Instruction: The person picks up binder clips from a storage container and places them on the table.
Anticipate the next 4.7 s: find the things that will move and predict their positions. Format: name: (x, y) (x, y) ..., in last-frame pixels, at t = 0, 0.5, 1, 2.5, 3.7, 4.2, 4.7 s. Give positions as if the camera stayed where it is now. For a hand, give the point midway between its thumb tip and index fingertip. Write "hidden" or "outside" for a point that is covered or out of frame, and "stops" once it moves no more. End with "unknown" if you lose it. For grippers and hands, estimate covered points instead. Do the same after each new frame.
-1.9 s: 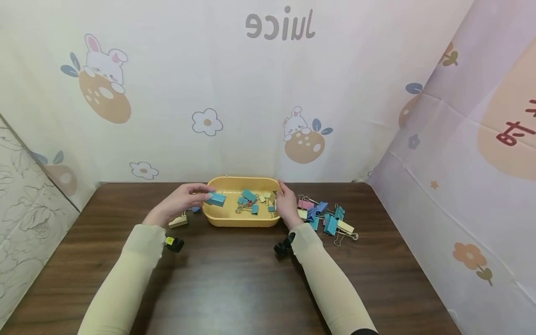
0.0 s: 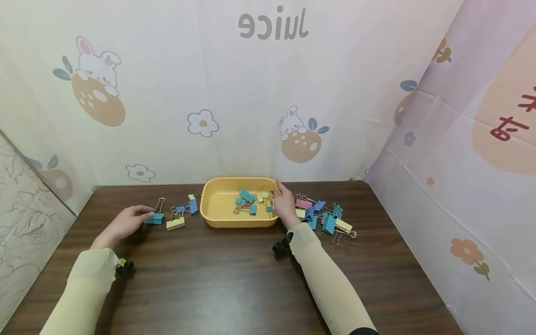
small pink binder clip: (247, 205) (247, 205) (247, 205) (246, 205) (248, 195) (244, 185) (237, 180)
medium teal binder clip: (247, 196) (247, 196) (247, 196) (247, 196) hidden (242, 201) (239, 204)
left hand: (160, 212) (168, 203) (208, 195) (257, 205) (258, 194) (252, 183) (244, 175)

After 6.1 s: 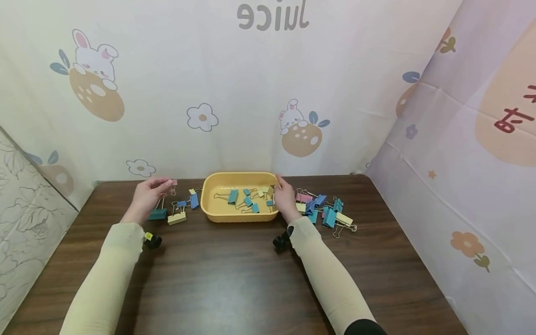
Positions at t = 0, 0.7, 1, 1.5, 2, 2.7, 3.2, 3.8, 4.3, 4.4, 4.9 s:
small pink binder clip: (173, 182) (172, 197) (172, 198) (172, 197) (172, 197) (172, 197) (172, 197) (172, 197) (172, 197) (172, 197) hidden
medium teal binder clip: (233, 196) (233, 196) (233, 196) (233, 196) (233, 196) (233, 195) (232, 197) (234, 194) (227, 182) (222, 179) (190, 179)
left hand: (178, 181) (175, 194) (175, 192) (191, 180) (227, 182) (244, 197) (243, 200) (245, 198) (236, 184) (232, 182) (200, 181)

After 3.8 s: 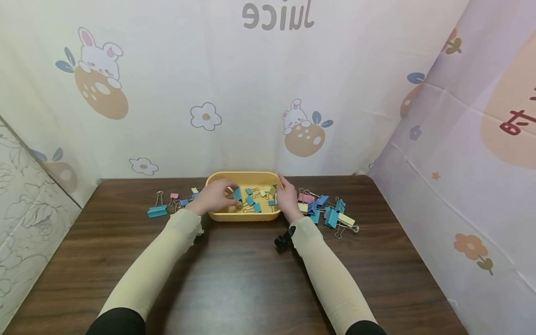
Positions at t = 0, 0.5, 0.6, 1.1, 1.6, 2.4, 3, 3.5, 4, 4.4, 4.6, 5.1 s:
medium teal binder clip: (237, 194) (230, 181) (225, 178) (193, 178) (176, 191) (174, 201) stops
left hand: (247, 197) (239, 183) (235, 181) (203, 180) (184, 191) (181, 203) (186, 193) (220, 188) (256, 200) (266, 205) (268, 207) (268, 209)

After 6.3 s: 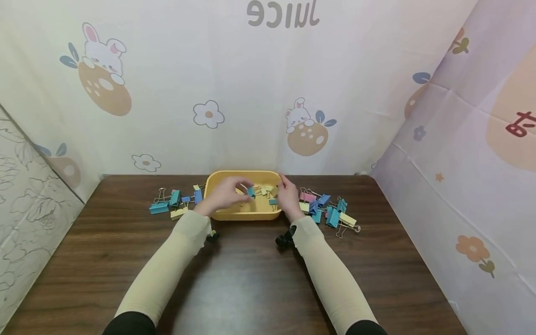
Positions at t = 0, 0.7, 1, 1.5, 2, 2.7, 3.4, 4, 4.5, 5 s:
small teal binder clip: (250, 192) (214, 197) (196, 204) (189, 221) (186, 226) stops
left hand: (261, 194) (223, 199) (205, 205) (197, 223) (195, 227) (216, 206) (251, 186) (259, 193) (262, 200) (258, 201)

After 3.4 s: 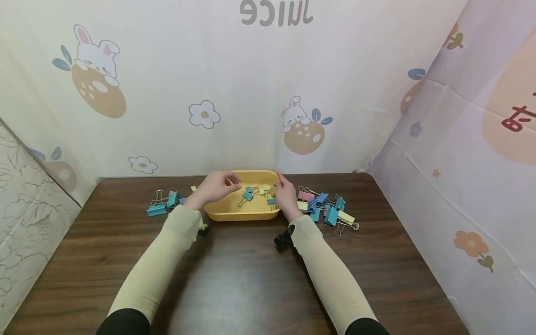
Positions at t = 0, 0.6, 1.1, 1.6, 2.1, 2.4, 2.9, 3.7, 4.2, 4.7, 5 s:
small teal binder clip: (248, 196) (248, 196) (248, 196) (244, 195) (246, 190) (241, 184) (214, 185) (195, 214) stops
left hand: (248, 185) (256, 192) (259, 199) (255, 200) (255, 192) (251, 186) (223, 186) (205, 215) (206, 218) (206, 211) (204, 204)

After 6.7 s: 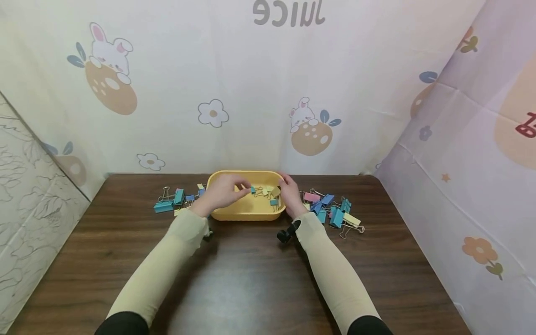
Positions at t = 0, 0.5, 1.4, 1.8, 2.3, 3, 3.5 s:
yellow binder clip: (276, 191) (276, 191) (277, 193) (276, 193) (275, 192) (265, 178) (238, 172)
left hand: (257, 191) (279, 188) (289, 197) (287, 197) (284, 195) (277, 182) (248, 174)

